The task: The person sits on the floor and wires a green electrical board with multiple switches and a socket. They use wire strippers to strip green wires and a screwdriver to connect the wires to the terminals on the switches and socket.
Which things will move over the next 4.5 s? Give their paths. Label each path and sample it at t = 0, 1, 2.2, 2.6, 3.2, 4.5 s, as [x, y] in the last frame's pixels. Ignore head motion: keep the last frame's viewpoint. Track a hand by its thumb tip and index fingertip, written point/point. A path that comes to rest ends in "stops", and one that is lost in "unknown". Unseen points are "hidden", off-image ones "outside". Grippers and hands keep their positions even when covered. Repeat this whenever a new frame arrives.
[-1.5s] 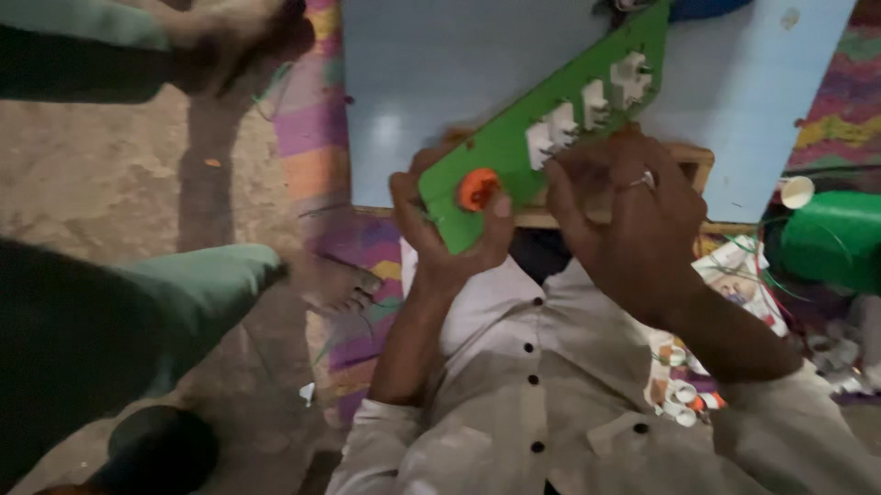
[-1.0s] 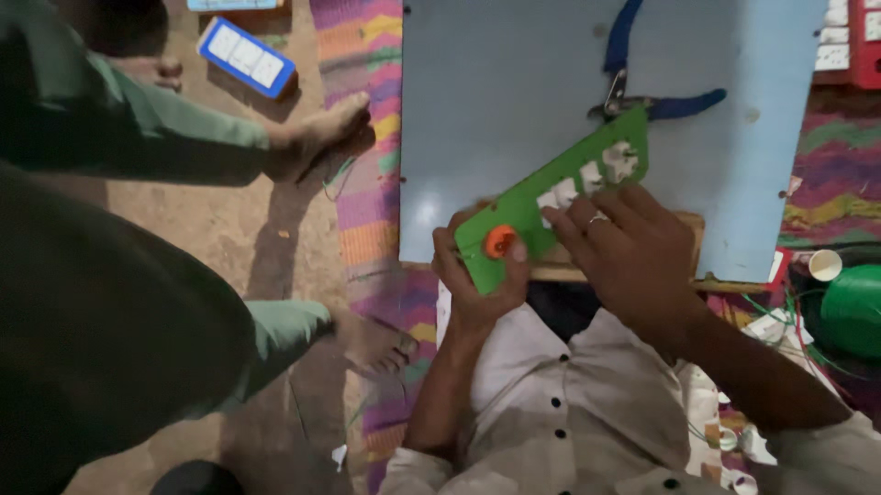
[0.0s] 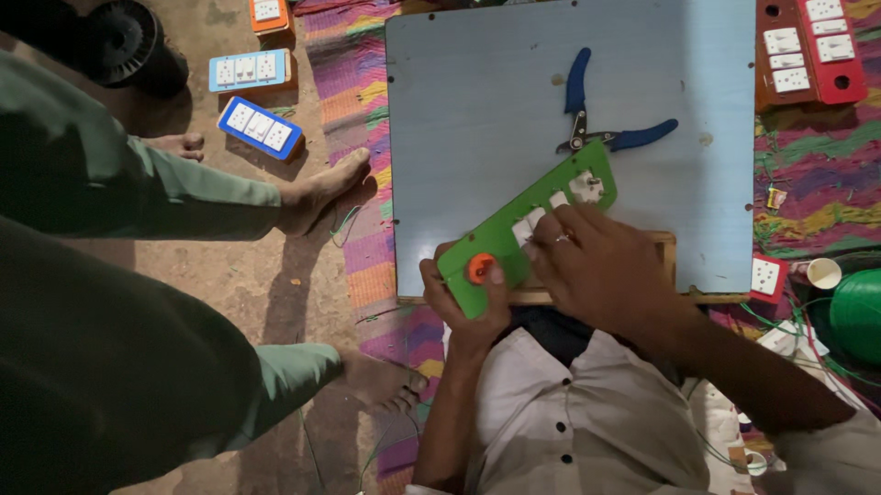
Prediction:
green switch board: [529, 230] [560, 269] [583, 264] [569, 263] [569, 263] [555, 274]
blue-handled wire strippers: [593, 124] [593, 124] hidden [707, 334] [681, 343] hidden
yellow-handled screwdriver: hidden [569, 220] [569, 220] [569, 220] [569, 220] [644, 225]
left hand: [498, 263]/[463, 254] [455, 281]/[422, 269] [541, 273]/[513, 264] [622, 332]/[634, 300] [639, 341]/[630, 319] [625, 304]/[616, 286]
right hand: [533, 254]/[549, 239] [590, 337]/[593, 229] unknown

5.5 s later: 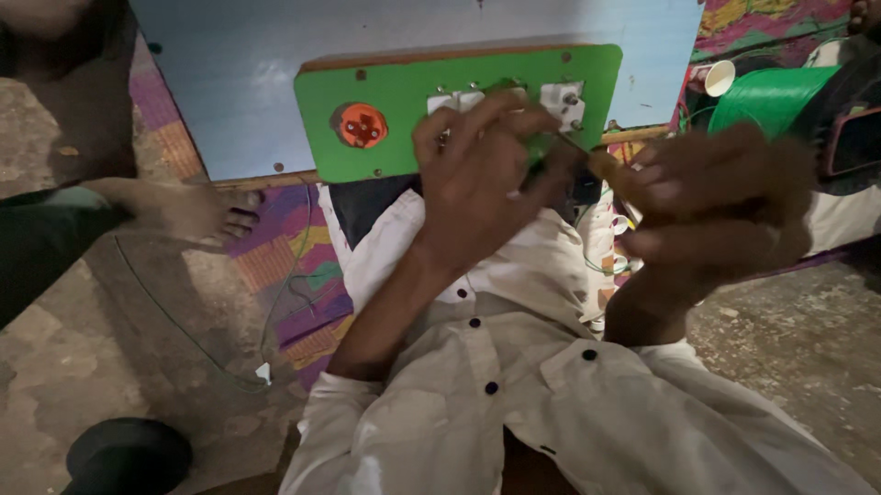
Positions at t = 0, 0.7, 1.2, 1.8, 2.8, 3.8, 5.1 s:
yellow-handled screwdriver: [615, 173] [616, 162] [620, 163] [622, 161] [609, 172] [451, 34] [451, 34]
left hand: [562, 167]/[534, 158] [508, 169]/[525, 143] [505, 155]/[524, 131] [524, 151]/[555, 109] [554, 146]/[552, 105] [536, 132]/[552, 96] [528, 191]/[500, 189]
right hand: [624, 227]/[643, 220] [647, 221]/[665, 208] [657, 178]/[677, 184] [609, 194]/[663, 182] [648, 170]/[703, 158] unknown

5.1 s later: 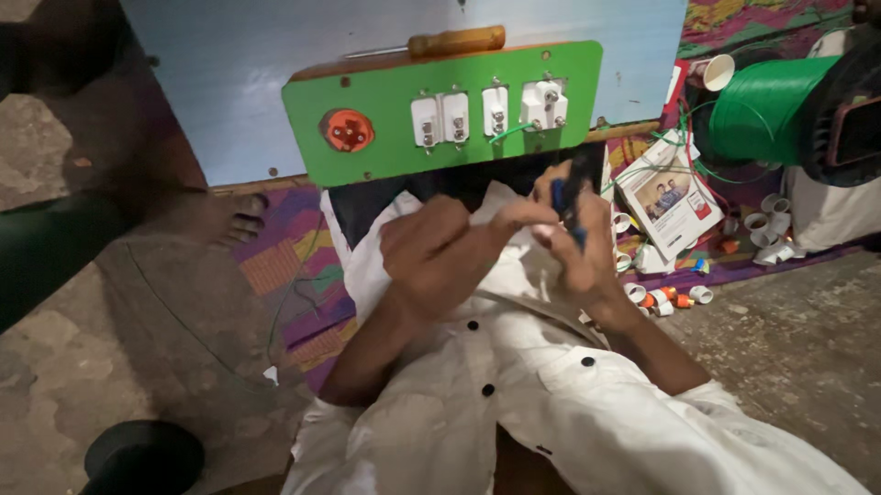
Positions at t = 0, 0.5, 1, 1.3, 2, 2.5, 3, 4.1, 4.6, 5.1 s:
green switch board: [442, 115] [445, 114] [453, 112] [455, 112] [459, 110] [459, 109] [456, 111] [469, 105] stops
blue-handled wire strippers: [571, 199] [594, 153] [612, 149] [663, 143] [598, 78] [537, 17] stops
yellow-handled screwdriver: [432, 45] [432, 45] [432, 45] [432, 45] [511, 33] [621, 150] [594, 166] [581, 153] [576, 163] [565, 165]
short green wire piece: [511, 132] [552, 123] [560, 132] [556, 130] [545, 126] [539, 123] [530, 134] [545, 123] stops
left hand: [517, 198]/[487, 196] [540, 131]/[542, 114] [563, 134]/[542, 121] [615, 151]/[552, 115] [528, 135]/[500, 135] [512, 134]/[479, 156] [494, 126]/[480, 137] [532, 128]/[505, 130] [532, 137]/[510, 122] [530, 138]/[513, 119]
right hand: [537, 234]/[538, 205] [564, 166]/[609, 118] [601, 162]/[625, 140] [657, 147]/[643, 119] [579, 16]/outside [567, 123]/[573, 111] [528, 137]/[550, 139] [624, 166]/[655, 145] [617, 189]/[638, 164] [617, 202]/[655, 165]

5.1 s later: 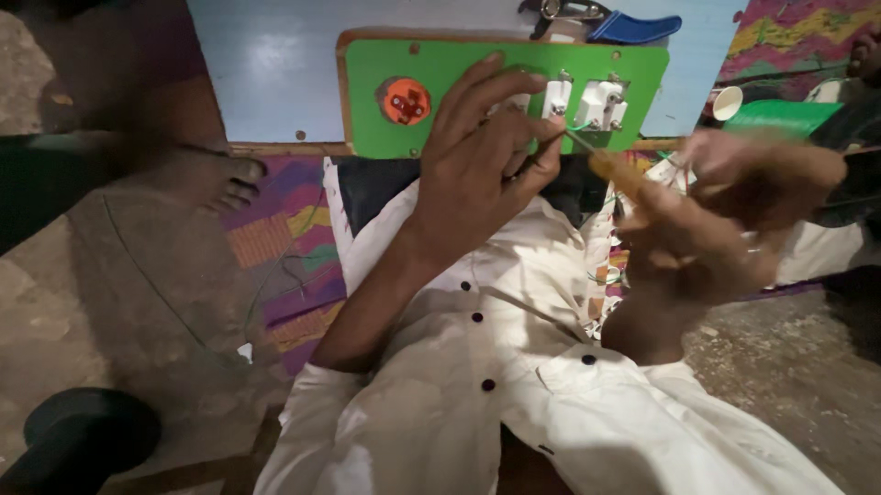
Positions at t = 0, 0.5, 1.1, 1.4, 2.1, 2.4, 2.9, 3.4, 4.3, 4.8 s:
blue-handled wire strippers: [592, 19] [592, 19] [592, 19] [592, 19] [592, 19] [592, 19] [592, 19] [592, 19] [592, 19] outside
yellow-handled screwdriver: [617, 169] [643, 175] [550, 157] [545, 172] [525, 153] [514, 152] [525, 154] [538, 175] outside [472, 21]
long green wire: hidden hidden hidden hidden [333, 196] [334, 195] [366, 176] [369, 176] [417, 138] [442, 118]
left hand: [558, 141]/[548, 120] [540, 153]/[480, 184] [498, 128]/[471, 123] [500, 132]/[468, 139] [445, 163]/[464, 111] [450, 163]/[464, 112] [498, 127]/[486, 87] [485, 133]/[475, 100] [496, 125]/[487, 98] [381, 143]/[397, 91]
right hand: [644, 213]/[696, 180] [637, 217]/[719, 168] [551, 212]/[608, 149] [552, 220]/[581, 195] [560, 204]/[584, 201] [570, 215]/[582, 192] [584, 212]/[596, 198] [578, 219]/[599, 191] [614, 37]/outside [668, 26]/outside

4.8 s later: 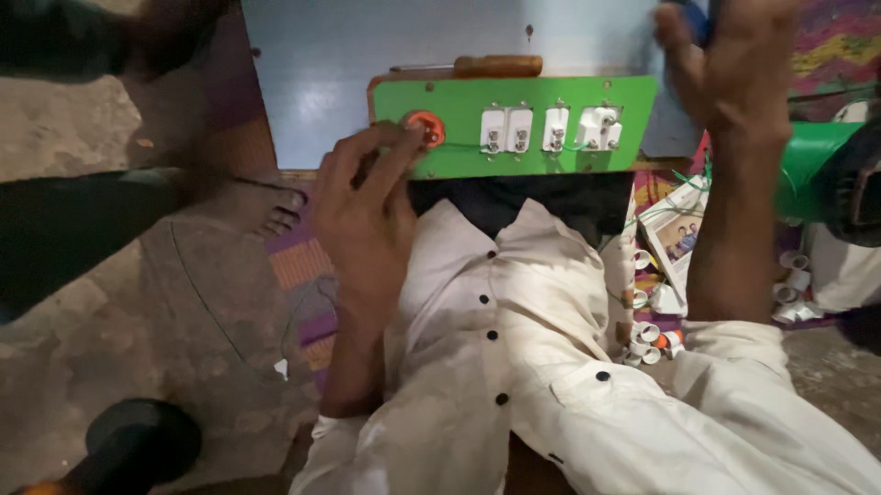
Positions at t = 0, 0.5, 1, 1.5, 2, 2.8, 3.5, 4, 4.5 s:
blue-handled wire strippers: [692, 22] [443, 201] [463, 230] [506, 230] [534, 200] [556, 191] [566, 189] [590, 64] outside
yellow-handled screwdriver: [476, 66] [476, 66] [476, 66] [476, 66] [476, 66] [476, 66] [476, 66] [476, 66] [539, 41]
long green wire: [457, 146] [446, 141] [415, 202] hidden hidden [479, 160] [493, 165] [468, 167] [440, 169]
left hand: [405, 169]/[417, 125] [403, 166]/[371, 128] [397, 207]/[367, 177] [425, 194]/[372, 236] [424, 171]/[398, 161] [464, 156]/[448, 168] [523, 185]/[466, 171] [511, 191]/[425, 175] [445, 148]/[399, 149]
right hand: [669, 58]/[694, 17] [439, 230]/[431, 187] [451, 244]/[462, 193] [471, 251]/[485, 216] [518, 199]/[551, 144] [541, 220]/[568, 115] [547, 197]/[572, 154] [548, 101]/[615, 12] [574, 39]/outside

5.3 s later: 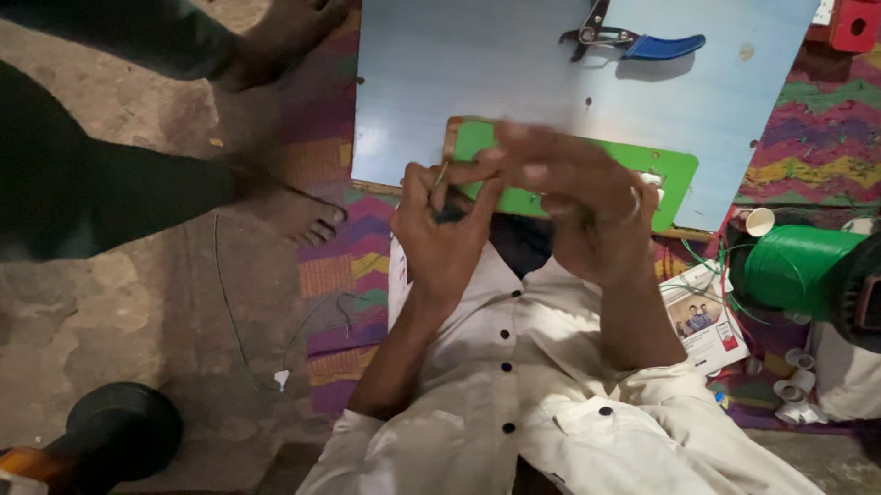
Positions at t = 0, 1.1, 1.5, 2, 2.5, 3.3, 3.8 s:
green switch board: [571, 173] [561, 145] [558, 137] [552, 135] [555, 176] [560, 182] [564, 176]
yellow-handled screwdriver: [475, 170] hidden hidden hidden [532, 229] [519, 244] [520, 229]
long green wire: [440, 175] hidden hidden hidden hidden [474, 207] [477, 197]
left hand: [497, 180]/[450, 195] [471, 135]/[437, 153] [480, 119]/[450, 128] [474, 123]/[453, 128] [465, 177]/[458, 154] [465, 185]/[436, 194] [465, 188]/[450, 182]
right hand: [547, 196]/[525, 179] [474, 176]/[465, 152] [477, 150]/[484, 133] [488, 142]/[488, 118] [497, 202]/[517, 190] [487, 216]/[501, 199] [486, 203]/[504, 181]

